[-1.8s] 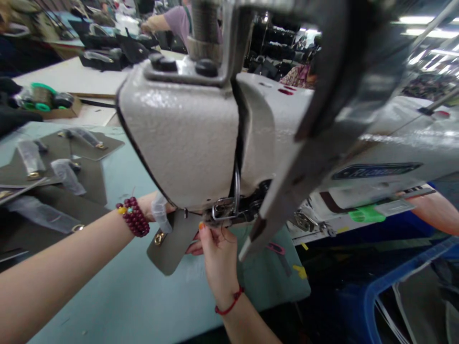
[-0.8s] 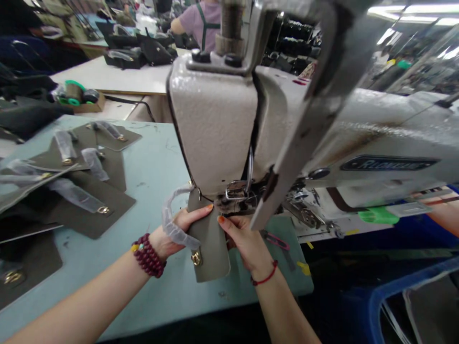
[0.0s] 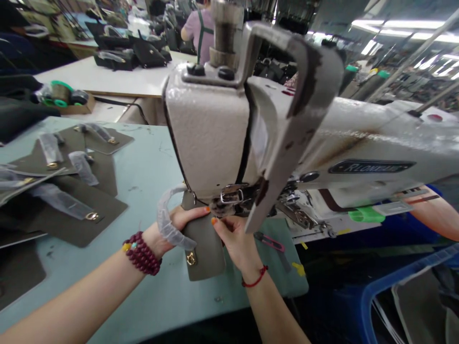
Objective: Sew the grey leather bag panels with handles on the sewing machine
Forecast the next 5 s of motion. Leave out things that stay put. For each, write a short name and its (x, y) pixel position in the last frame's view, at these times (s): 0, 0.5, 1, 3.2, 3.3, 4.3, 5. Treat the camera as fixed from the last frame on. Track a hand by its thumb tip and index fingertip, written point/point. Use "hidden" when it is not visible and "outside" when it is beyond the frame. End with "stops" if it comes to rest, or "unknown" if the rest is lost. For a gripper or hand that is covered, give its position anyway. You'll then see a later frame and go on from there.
grey leather panel with wrapped handle: (202, 234) (202, 230) (205, 229) (189, 228) (189, 228) (192, 215) (188, 212)
right hand: (213, 219)/(217, 237) (214, 217)/(219, 235) (227, 224)/(227, 237) (216, 230)/(210, 249) (216, 231)/(210, 250) (213, 226)/(211, 247) (212, 230)/(205, 248)

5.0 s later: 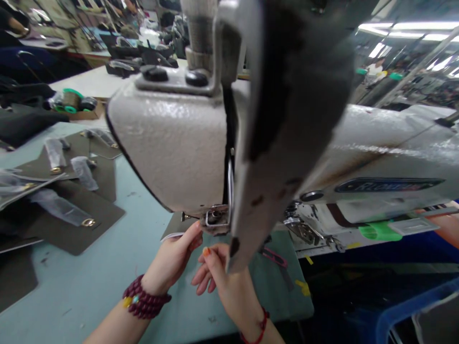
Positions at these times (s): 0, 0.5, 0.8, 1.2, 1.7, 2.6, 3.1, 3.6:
grey leather panel with wrapped handle: (183, 222) (180, 217) (169, 234) (170, 240) (149, 253) (151, 241) (155, 231) (162, 235)
left hand: (201, 224)/(196, 244) (202, 223)/(197, 248) (220, 240)/(218, 234) (162, 284)/(160, 262) (189, 259)/(200, 224) (195, 233)/(192, 230) unknown
right hand: (206, 245)/(199, 263) (201, 256)/(195, 277) (221, 253)/(225, 280) (226, 241)/(218, 259) (212, 234)/(212, 258) (214, 244)/(203, 264) (214, 221)/(199, 240) (210, 222)/(198, 241)

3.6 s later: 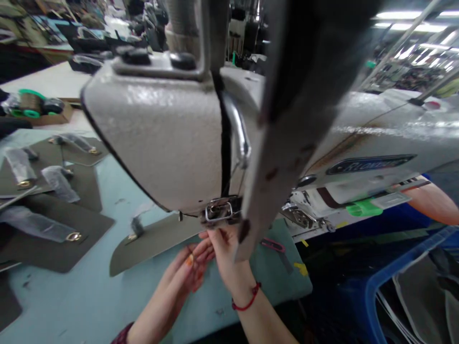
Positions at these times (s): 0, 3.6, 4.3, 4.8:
grey leather panel with wrapped handle: (159, 239) (208, 289) (209, 273) (207, 273)
left hand: (190, 252)/(206, 250) (190, 215)/(196, 208) (199, 223)/(210, 221) (195, 219)/(207, 214)
right hand: (208, 220)/(197, 239) (212, 247)/(229, 265) outside unknown

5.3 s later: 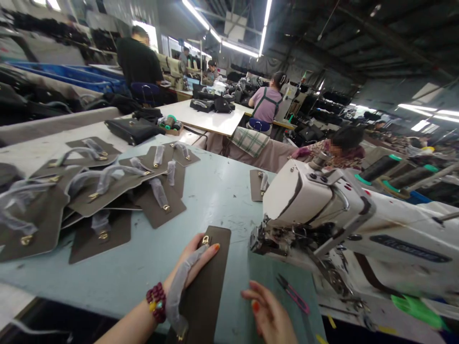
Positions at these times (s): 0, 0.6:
grey leather panel with wrapped handle: (203, 285) (238, 202)
left hand: (217, 246)/(217, 240) (100, 195)/(107, 187)
right hand: (262, 297)/(253, 285) (213, 254)/(215, 250)

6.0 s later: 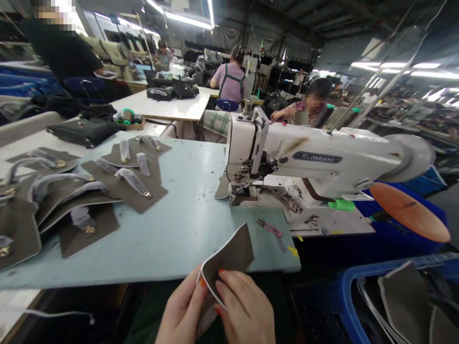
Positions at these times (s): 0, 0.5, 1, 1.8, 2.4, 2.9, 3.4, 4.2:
grey leather panel with wrapped handle: (209, 296) (220, 306) (191, 259) (205, 244) (201, 249) (190, 251) (187, 247) (188, 247)
grey leather piece with white backing: (228, 263) (308, 281) (364, 267) (200, 263) (213, 273) (193, 254) (189, 249) (190, 249)
left hand: (205, 280)/(212, 263) (177, 278)/(185, 276) (166, 241)/(169, 240) (176, 251)/(180, 250) (172, 250)/(181, 247) (167, 234)/(178, 229) (172, 228)/(184, 228) (173, 229)/(177, 243)
right hand: (222, 304)/(218, 284) (330, 243)/(325, 256) (406, 273)/(403, 270) (207, 249)/(205, 238) (218, 246)/(220, 255) (198, 226)/(200, 234) (198, 226)/(195, 233) (199, 230)/(195, 236)

